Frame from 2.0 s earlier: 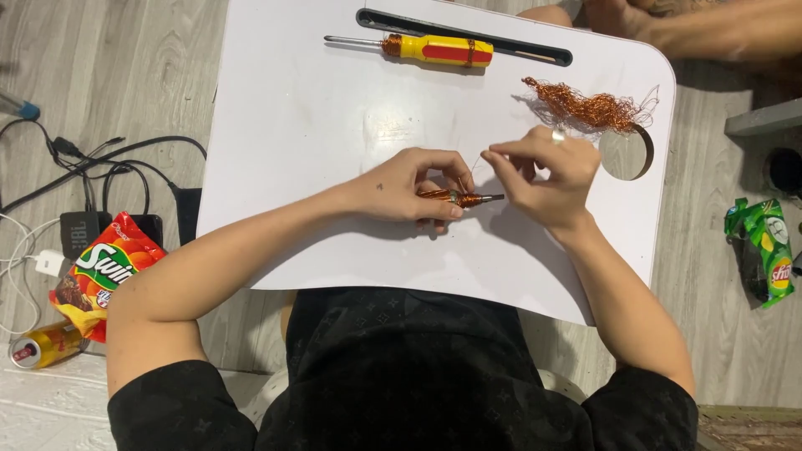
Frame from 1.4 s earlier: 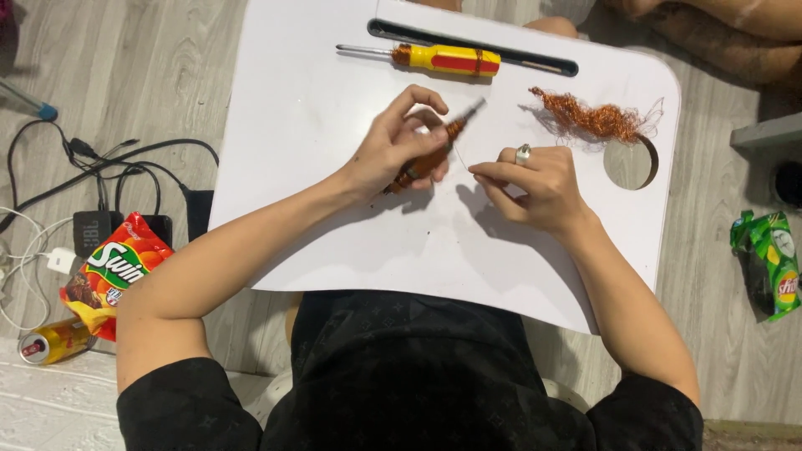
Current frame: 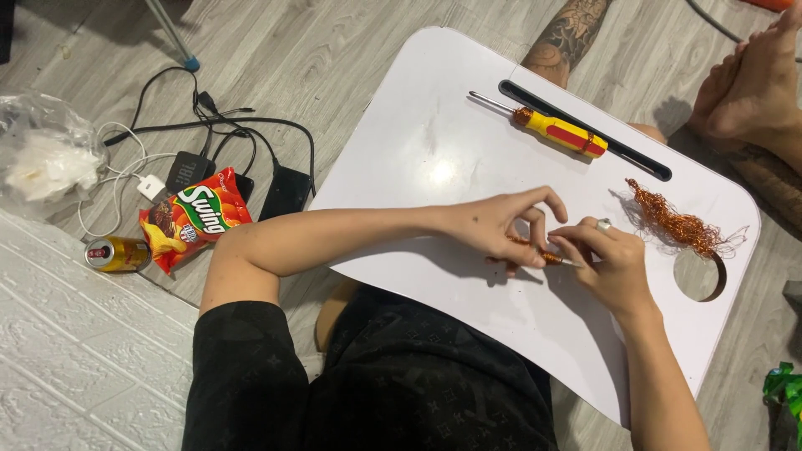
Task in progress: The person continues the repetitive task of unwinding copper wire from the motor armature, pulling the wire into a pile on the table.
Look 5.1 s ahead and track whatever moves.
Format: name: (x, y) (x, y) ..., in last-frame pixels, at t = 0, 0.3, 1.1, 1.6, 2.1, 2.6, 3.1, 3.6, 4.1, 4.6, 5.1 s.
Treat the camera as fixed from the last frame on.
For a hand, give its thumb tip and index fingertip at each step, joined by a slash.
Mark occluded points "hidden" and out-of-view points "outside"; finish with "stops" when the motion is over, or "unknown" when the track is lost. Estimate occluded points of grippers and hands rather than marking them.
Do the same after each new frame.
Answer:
copper-wound motor armature: (531, 252) (523, 252) (529, 247) (540, 199) (541, 222) (536, 255) (536, 241) (549, 199) (546, 218) (528, 251) (529, 230)
thin copper wire strand: hidden hidden hidden (555, 223) (559, 229) (563, 235) (567, 241) hidden hidden hidden hidden
left hand: (542, 264)/(562, 224) (534, 269)/(554, 238) (540, 264)/(554, 255) (549, 203)/(557, 199) (553, 224)/(572, 189) (547, 276)/(552, 263) (546, 266)/(546, 251) (565, 209)/(563, 204) (557, 230)/(574, 186) (543, 270)/(545, 256) (546, 249)/(552, 237)
right hand: (559, 235)/(558, 239) (551, 237)/(562, 245) (556, 236)/(592, 257) (560, 240)/(555, 241) (565, 222)/(559, 219) (566, 226)/(578, 236) (572, 231)/(582, 245) (558, 234)/(552, 228) (558, 220)/(553, 214) (560, 227)/(563, 229) (568, 233)/(575, 238)

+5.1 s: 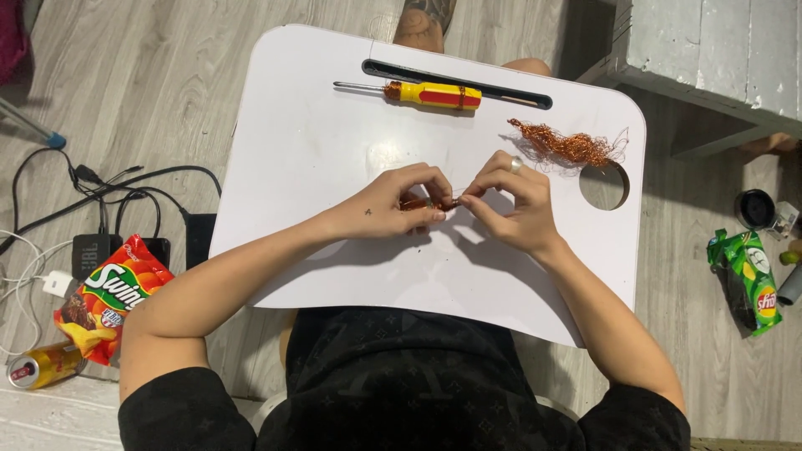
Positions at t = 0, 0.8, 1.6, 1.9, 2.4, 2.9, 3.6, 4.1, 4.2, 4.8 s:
copper-wound motor armature: (426, 204) (390, 155) (348, 113) (325, 96) (329, 93) (311, 74) (288, 62) (346, 102) (357, 113) (409, 174)
thin copper wire strand: hidden (434, 158) (402, 171) (409, 145) (411, 145) (405, 157) (403, 157) (424, 189) (429, 195) (435, 243)
left hand: (446, 217)/(450, 203) (402, 126)/(407, 94) (349, 79)/(354, 59) (321, 59)/(322, 40) (326, 52)/(324, 32) (297, 32)/(298, 35) (266, 19)/(267, 16) (352, 68)/(352, 45) (369, 81)/(375, 60) (429, 170)/(446, 150)
right hand: (458, 195)/(466, 198) (471, 190)/(467, 200) (450, 271)/(437, 266) (481, 248)/(460, 200) (487, 260)/(472, 222) (505, 258)/(493, 264) (482, 193)/(470, 195) (502, 168)/(518, 129) (519, 181)/(505, 140) (464, 203)/(460, 199)

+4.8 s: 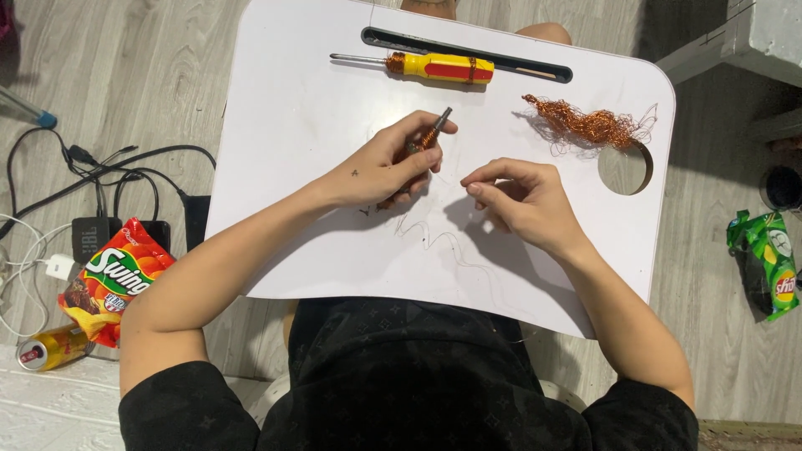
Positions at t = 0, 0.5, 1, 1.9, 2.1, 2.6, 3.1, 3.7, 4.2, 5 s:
copper-wound motor armature: (414, 158) (428, 170) (435, 226) (433, 215) (441, 236) (432, 206) (435, 185) (443, 229) (445, 236) (431, 185)
thin copper wire strand: (441, 232) (449, 223) hidden hidden hidden hidden hidden hidden hidden (471, 179)
left hand: (435, 153)/(454, 131) (442, 186)/(470, 146) (448, 245)/(461, 209) (440, 221)/(458, 174) (457, 247)/(471, 217) (454, 218)/(455, 208) (446, 195)/(459, 180) (461, 249)/(474, 178) (462, 256)/(465, 198) (451, 196)/(454, 185)
right hand: (473, 189)/(468, 184) (458, 191)/(455, 187) (460, 187)/(483, 191) (467, 184)/(468, 187) (460, 191)/(482, 195) (475, 180)/(497, 193) (472, 198)/(472, 201) (473, 191)/(474, 195) (471, 184)/(470, 190) (487, 178)/(499, 185)

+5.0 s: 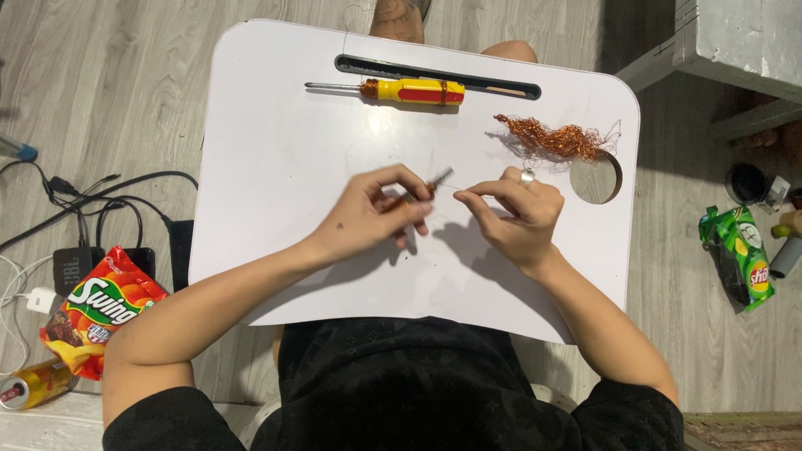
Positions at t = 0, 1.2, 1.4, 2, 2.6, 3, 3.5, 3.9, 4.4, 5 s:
copper-wound motor armature: (407, 200) (409, 229) (403, 206) (411, 234) (408, 203) (396, 185) (387, 177) (381, 162) (389, 174) (417, 244)
thin copper wire strand: (445, 193) (454, 190) (455, 189) (463, 164) (448, 170) (439, 173) (451, 165) (427, 172) (445, 169) (443, 209)
left hand: (426, 210)/(429, 199) (426, 249)/(437, 220) (428, 221)/(431, 195) (426, 250)/(440, 183) (429, 219)/(430, 201) (417, 195)/(413, 190) (406, 185)/(408, 180) (402, 165)/(402, 158) (410, 186)/(410, 136) (431, 264)/(442, 197)
right hand: (460, 191)/(471, 197) (449, 192)/(484, 203) (459, 195)/(475, 201) (441, 199)/(444, 205) (462, 178)/(469, 193) (450, 187)/(437, 185) (495, 169)/(480, 170) (447, 190)/(435, 192) (455, 184)/(436, 186) (462, 171)/(455, 172)

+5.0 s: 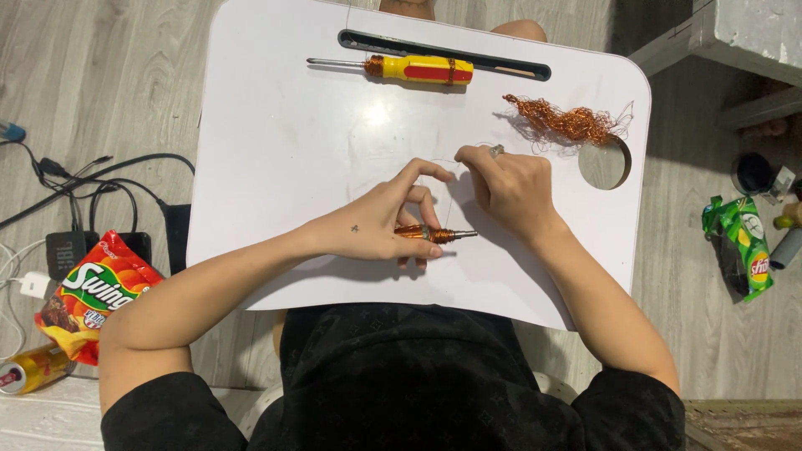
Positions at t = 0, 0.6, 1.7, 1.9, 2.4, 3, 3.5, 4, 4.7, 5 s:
copper-wound motor armature: (425, 233) (401, 159) (422, 241) (425, 230) (416, 210) (411, 195) (422, 156) (417, 158) (427, 190) (427, 203)
thin copper wire strand: (450, 197) (446, 169) (448, 175) (448, 176) hidden hidden hidden hidden hidden hidden
left hand: (439, 254)/(452, 185) (422, 171)/(422, 159) (442, 256)/(440, 209) (446, 249)/(445, 232) (437, 225)/(430, 210) (424, 211)/(422, 186) (437, 161)/(440, 152) (433, 159)/(433, 159) (439, 218)/(438, 176) (432, 222)/(446, 196)
right hand: (471, 157)/(464, 158) (477, 168)/(464, 178) (447, 196)/(471, 203) (450, 186)/(489, 192) (445, 167)/(467, 175) (458, 167)/(458, 172) (460, 167)/(470, 175) (456, 159)/(467, 168) (445, 154)/(456, 150) (452, 158)/(477, 161)

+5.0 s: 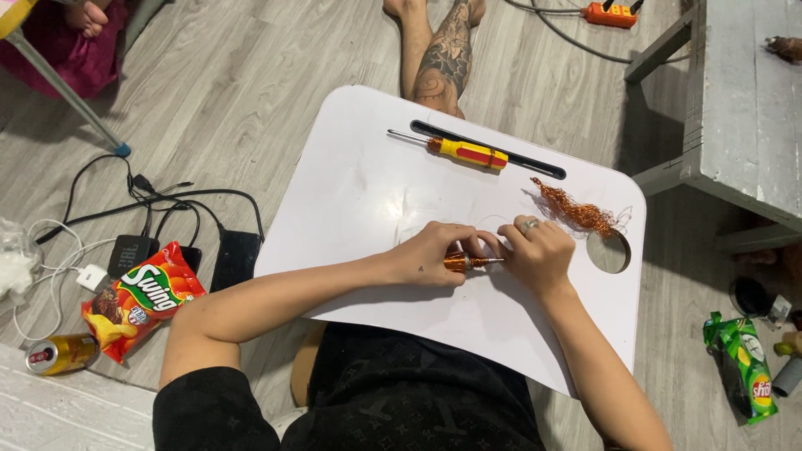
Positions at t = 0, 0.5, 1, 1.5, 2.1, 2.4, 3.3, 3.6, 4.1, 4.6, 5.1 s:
copper-wound motor armature: (464, 262) (463, 271) (457, 260) (451, 235) (459, 277) (458, 283) (451, 229) (463, 240) (468, 258) (464, 267) (461, 243)
thin copper wire strand: hidden (491, 226) (494, 228) (481, 240) (481, 234) (480, 234) (477, 234) hidden hidden hidden hidden
left hand: (465, 278)/(480, 259) (459, 279)/(480, 264) (465, 274)/(477, 257) (463, 244)/(467, 241) (464, 292)/(480, 277) (466, 302)/(482, 258) (467, 231)/(468, 224) (475, 249)/(479, 241) (479, 268)/(488, 254) (474, 286)/(484, 244) (472, 255)/(473, 224)
right hand: (486, 231)/(506, 237) (488, 246)/(510, 264) (486, 261)/(511, 274) (476, 254)/(473, 261) (477, 251)/(501, 258) (483, 250)/(516, 263) (488, 247)/(488, 251) (483, 244)/(480, 252) (479, 238)/(477, 243) (482, 231)/(495, 238) (483, 230)/(496, 242)

